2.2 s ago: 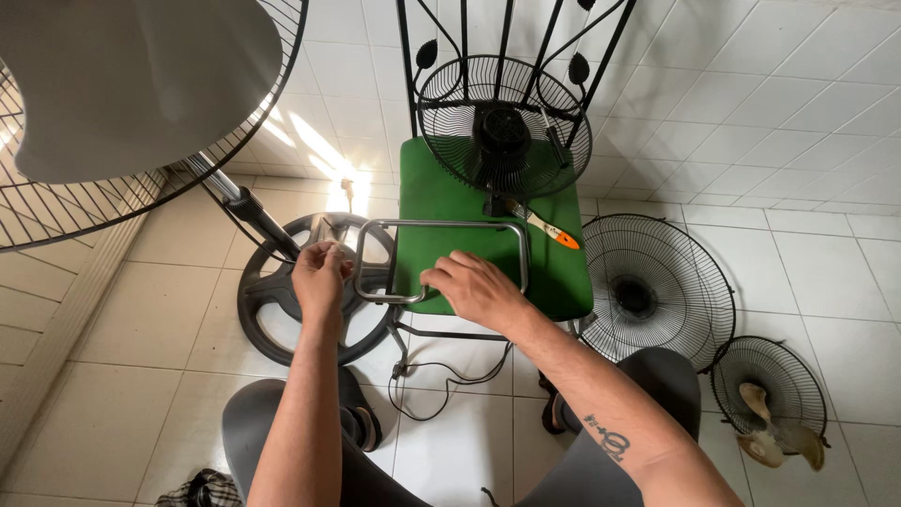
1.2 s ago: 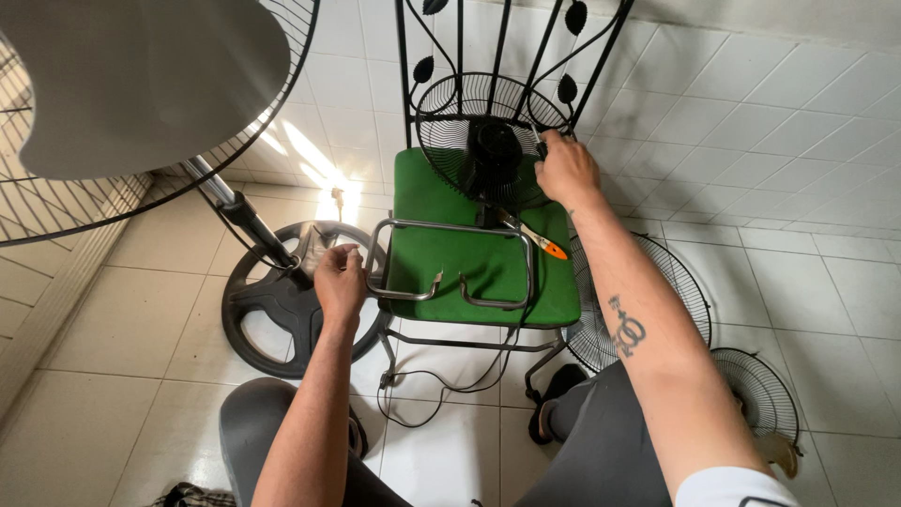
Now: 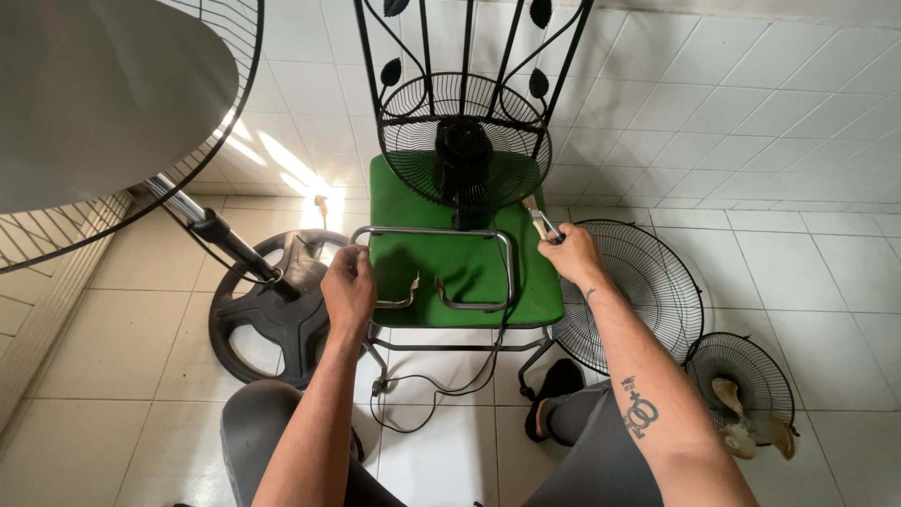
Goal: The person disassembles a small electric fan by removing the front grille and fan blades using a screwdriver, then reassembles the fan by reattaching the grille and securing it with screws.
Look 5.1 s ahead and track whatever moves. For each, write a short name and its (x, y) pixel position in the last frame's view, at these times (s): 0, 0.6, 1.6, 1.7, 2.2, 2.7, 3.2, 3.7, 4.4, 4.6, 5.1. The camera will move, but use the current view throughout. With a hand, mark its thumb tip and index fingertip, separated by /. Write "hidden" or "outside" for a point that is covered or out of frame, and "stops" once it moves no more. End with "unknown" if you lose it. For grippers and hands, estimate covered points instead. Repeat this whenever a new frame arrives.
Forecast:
chrome tubular fan stand: (432, 269) (432, 269) (437, 263) (441, 261) stops
black fan motor with rear grille: (463, 146) (463, 146) (467, 142) (465, 138) (454, 155) (469, 161) (452, 170) (441, 191) (437, 197) stops
orange-handled paintbrush: (543, 225) (585, 188) (553, 189) (554, 188) (552, 188) (569, 188) (557, 192) (543, 205) (545, 218) stops
black-handled screwdriver: (550, 228) (591, 198) hidden hidden hidden hidden hidden hidden hidden hidden hidden
left hand: (363, 252)/(364, 249) (377, 250)/(383, 248) (436, 282)/(429, 270) (440, 280)/(432, 270) (452, 281)/(445, 270) (407, 260)/(414, 249) (405, 249)/(401, 231) (395, 258)/(395, 244) (434, 283)/(436, 277) stops
right hand: (543, 244)/(552, 241) (577, 198)/(577, 204) (534, 182)/(532, 184) (535, 178)/(534, 182) (534, 178)/(530, 184) (556, 177)/(537, 176) (544, 184)/(519, 181) (527, 196)/(512, 198) (527, 212)/(513, 210) (526, 210)/(510, 210) (531, 205)/(514, 210)

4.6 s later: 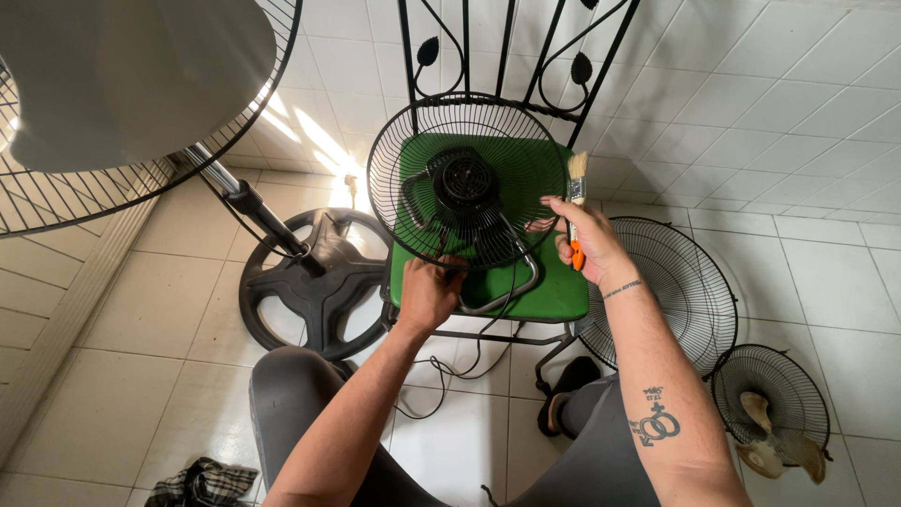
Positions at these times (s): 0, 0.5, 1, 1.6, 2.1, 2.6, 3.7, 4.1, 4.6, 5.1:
chrome tubular fan stand: (470, 245) (472, 245) (471, 243) (478, 236) (482, 255) (480, 220) (478, 216) (476, 219) (477, 217) (484, 220)
black fan motor with rear grille: (466, 182) (468, 183) (472, 181) (519, 128) (558, 108) (561, 91) (524, 114) (520, 117) (519, 134) (524, 158)
orange-handled paintbrush: (577, 210) (581, 211) (569, 206) (608, 204) (641, 204) (636, 200) (603, 205) (599, 214) (598, 232) (595, 259)
left hand: (462, 273)/(463, 268) (464, 272)/(468, 264) (440, 262)/(446, 249) (447, 241)/(436, 216) (466, 285)/(461, 262) (501, 244)/(466, 233) (497, 244)/(465, 230) (497, 244)/(466, 233) (498, 244)/(468, 234) (504, 250)/(477, 234)
right hand: (558, 202)/(542, 201) (564, 197)/(546, 201) (548, 205)/(536, 198) (580, 192)/(579, 191) (619, 195)/(612, 185) (612, 189)/(607, 184) (576, 201)/(568, 184) (566, 208)/(563, 194) (563, 231)/(568, 194) (559, 254)/(572, 217)

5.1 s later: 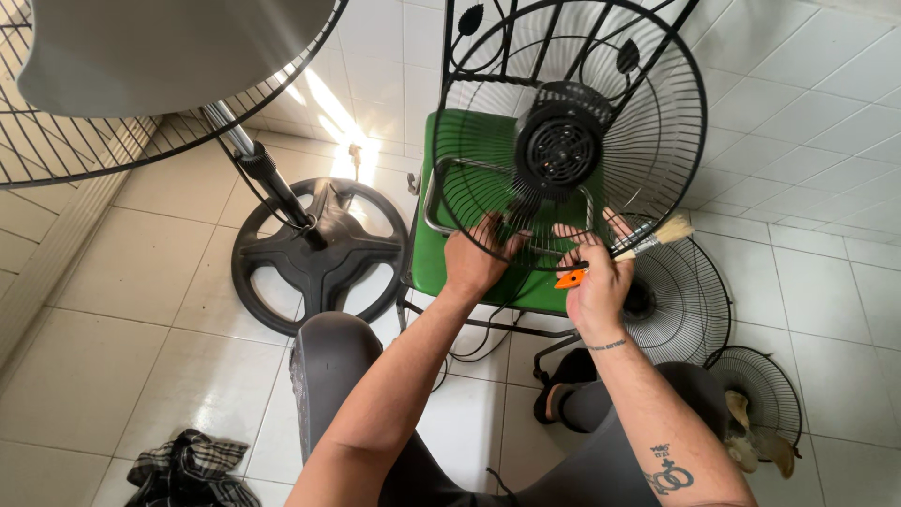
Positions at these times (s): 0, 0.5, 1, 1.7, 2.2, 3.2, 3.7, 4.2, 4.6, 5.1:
black fan motor with rear grille: (563, 144) (565, 147) (562, 158) (538, 132) (541, 131) (561, 134) stops
orange-handled paintbrush: (624, 253) (616, 260) (615, 268) (632, 248) (669, 234) (883, 252) (651, 205) (638, 203) (802, 189) (590, 208)
black-handled screwdriver: hidden hidden hidden hidden hidden (757, 207) (567, 190) (571, 191) (711, 181) (567, 208)
small metal bolt: hidden hidden hidden hidden hidden hidden (537, 195) (533, 202) (519, 191) (526, 194)
left hand: (526, 237)/(498, 219) (508, 227)/(498, 217) (435, 178)/(458, 177) (456, 183)/(451, 162) (458, 187)/(448, 160) (469, 169)/(486, 171) (514, 184)/(524, 174) (525, 205)/(527, 192) (505, 191)/(507, 178) (511, 190)/(514, 180)
right hand: (587, 246)/(603, 209) (589, 250)/(605, 210) (583, 259)/(602, 221) (573, 229)/(583, 210) (611, 213)/(612, 198) (710, 186)/(731, 173) (537, 207)/(531, 207) (556, 201)/(542, 211) (751, 172)/(699, 177) (573, 202)/(569, 185)

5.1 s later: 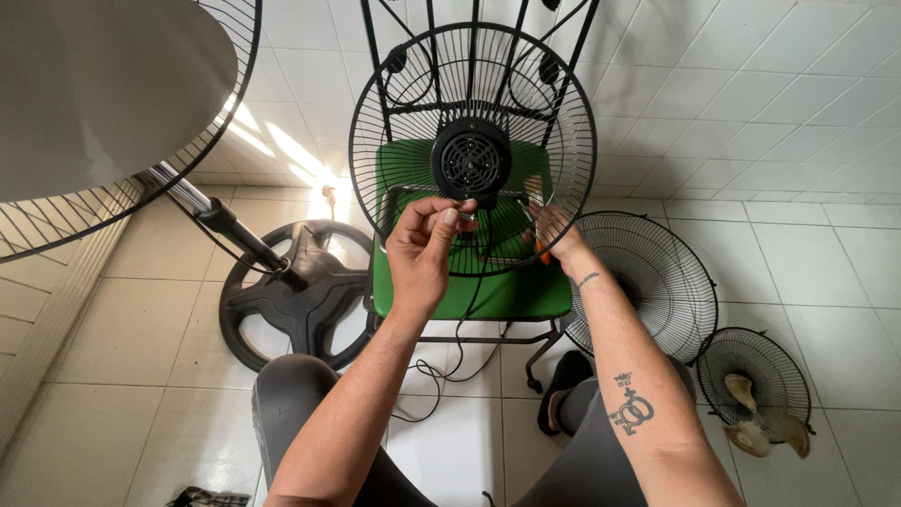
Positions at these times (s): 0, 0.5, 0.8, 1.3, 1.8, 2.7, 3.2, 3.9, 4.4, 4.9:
orange-handled paintbrush: (539, 218) (516, 231) stops
black-handled screwdriver: (534, 220) (556, 214) (643, 185) (526, 223) (530, 221) (531, 222) (516, 239) (533, 233) (516, 251) (528, 238)
small metal bolt: (466, 215) (477, 223) (487, 224) (496, 228) (491, 228) (489, 231) (488, 235) (489, 231) (484, 243) (486, 231)
left hand: (450, 214)/(453, 203) (462, 221)/(463, 209) (474, 228)/(474, 213) (486, 240)/(488, 226) (487, 238)/(477, 202) (491, 243)/(481, 209) (471, 221)/(476, 246) (483, 237)/(485, 220) (463, 223)/(462, 268) (482, 237)/(482, 228)
right hand: (538, 213)/(532, 197) (549, 216)/(552, 189) (616, 178)/(614, 197) (508, 224)/(504, 238) (504, 231)/(500, 231) (508, 232)/(501, 232) (489, 240)/(490, 232) (503, 231)/(502, 226) (486, 247)/(486, 236) (499, 234)/(497, 229)

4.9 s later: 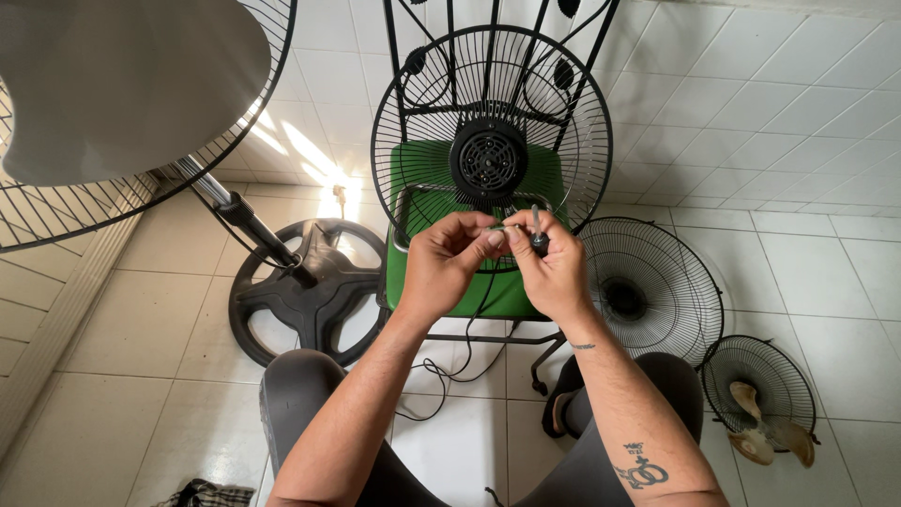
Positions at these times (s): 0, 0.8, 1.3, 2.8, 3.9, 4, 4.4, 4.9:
black-handled screwdriver: (539, 235) (694, 208) (542, 230) (508, 243) (487, 249) (492, 250) (497, 247) (513, 245)
small metal bolt: (497, 228) (657, 177) hidden hidden hidden hidden hidden hidden
left hand: (494, 233)/(493, 224) (333, 189)/(349, 202) (411, 226)/(413, 221) (416, 220)/(423, 214) (417, 227)/(440, 240) (420, 226)/(449, 242) (386, 230)/(433, 240) (410, 220)/(433, 226)
right hand: (510, 231)/(508, 226) (666, 188)/(662, 182) (518, 230)/(514, 227) (496, 242)/(496, 235) (472, 245)/(482, 233) (477, 242)/(484, 237) (480, 242)/(487, 236) (496, 242)/(500, 232)

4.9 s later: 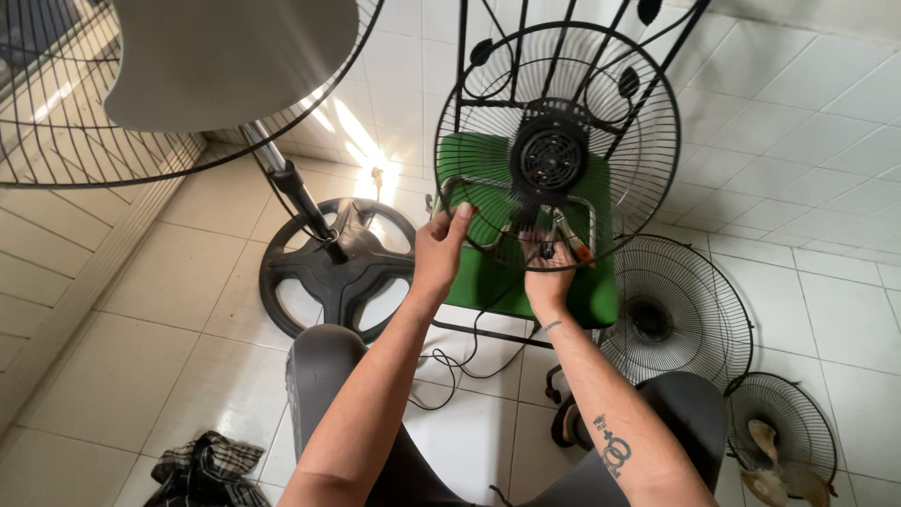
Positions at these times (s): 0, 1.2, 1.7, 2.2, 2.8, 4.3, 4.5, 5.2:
black fan motor with rear grille: (552, 154) (533, 156) (528, 158) (525, 159) (528, 157) (505, 161) (502, 154) (518, 158)
black-handled screwdriver: (546, 246) (592, 256) (540, 244) (540, 241) (538, 241) (536, 235) (549, 234) (569, 229)
left hand: (454, 207)/(473, 217) (488, 223)/(485, 218) (490, 227)/(490, 222) (490, 229)/(491, 222) (490, 224)/(492, 219) (479, 223)/(474, 206) stops
right hand: (530, 241)/(534, 232) (582, 227)/(575, 227) (525, 243)/(525, 233) (532, 246)/(532, 233) (542, 246)/(534, 234) (523, 238)/(517, 232) (533, 240)/(530, 235) (542, 242)/(537, 229)

